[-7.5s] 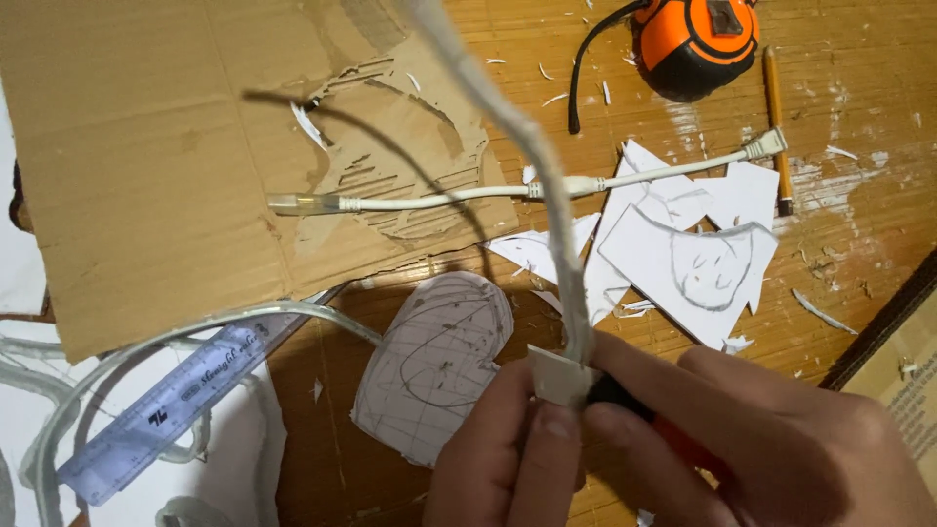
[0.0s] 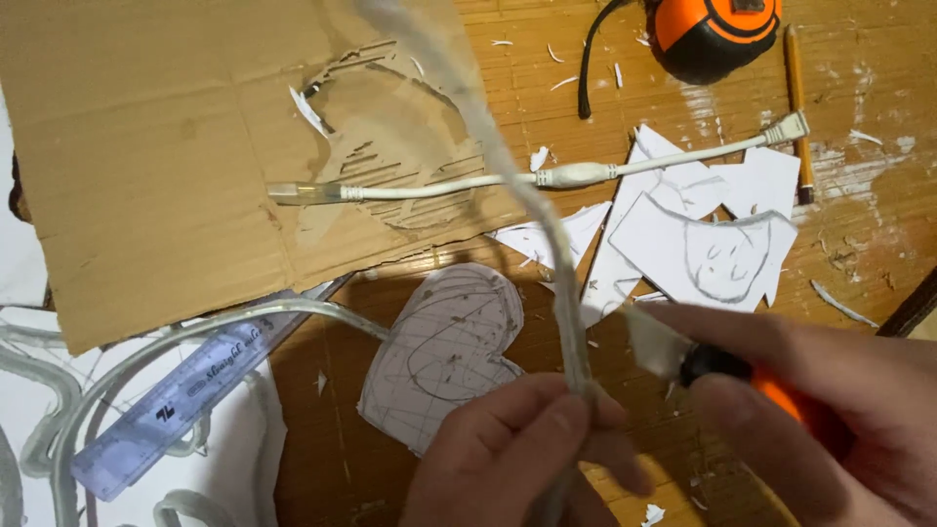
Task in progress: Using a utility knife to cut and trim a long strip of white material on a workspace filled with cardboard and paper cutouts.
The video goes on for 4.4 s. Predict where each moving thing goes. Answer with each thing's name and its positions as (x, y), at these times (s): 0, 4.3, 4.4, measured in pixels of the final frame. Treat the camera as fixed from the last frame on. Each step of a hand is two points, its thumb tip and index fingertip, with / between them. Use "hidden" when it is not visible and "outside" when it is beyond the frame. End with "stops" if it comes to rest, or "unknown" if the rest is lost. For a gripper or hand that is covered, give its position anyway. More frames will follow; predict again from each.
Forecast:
orange and black utility knife: (761, 385) hidden (791, 371)
long translucent white LED strip: (570, 322) (595, 323) (625, 339)
left hand: (569, 409)/(613, 420) (554, 450)/(575, 467) (595, 461)/(588, 471)

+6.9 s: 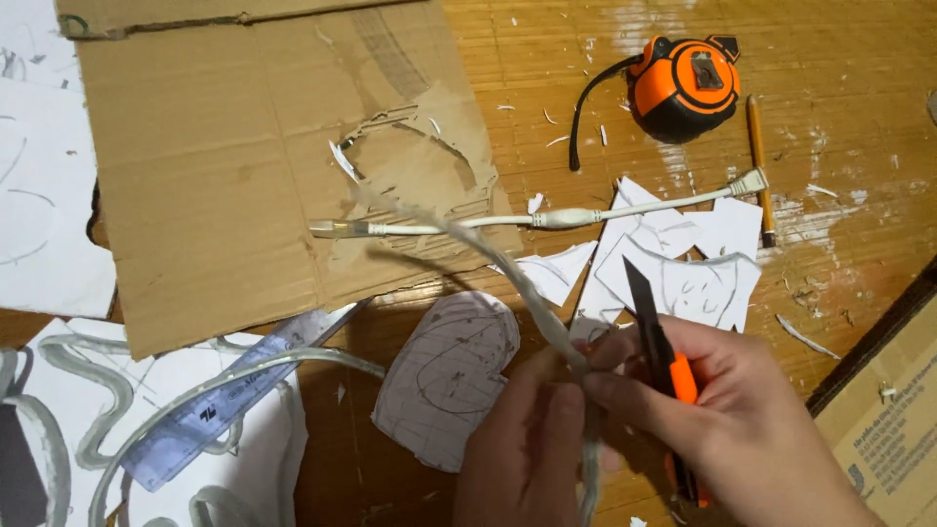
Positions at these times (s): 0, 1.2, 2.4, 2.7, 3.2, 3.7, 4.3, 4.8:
orange and black utility knife: (678, 375) (693, 431) (700, 427) (706, 423) (686, 425) (689, 419) (687, 426) (683, 416)
long translucent white LED strip: (572, 356) (615, 350) (625, 349) (633, 350) (609, 352) (614, 346) (607, 348) (602, 338)
left hand: (574, 405)/(591, 353) (615, 453)/(632, 362) (624, 438)/(648, 387) (628, 436)/(646, 389) (605, 455)/(609, 344) (603, 420)/(621, 391) (599, 420)/(610, 391) (598, 415)/(611, 390)
right hand: (603, 392)/(589, 382) (649, 456)/(648, 424) (651, 455)/(641, 419) (643, 444)/(634, 422) (651, 451)/(638, 406) (638, 443)/(637, 399) (643, 447)/(627, 404) (632, 432)/(624, 403)

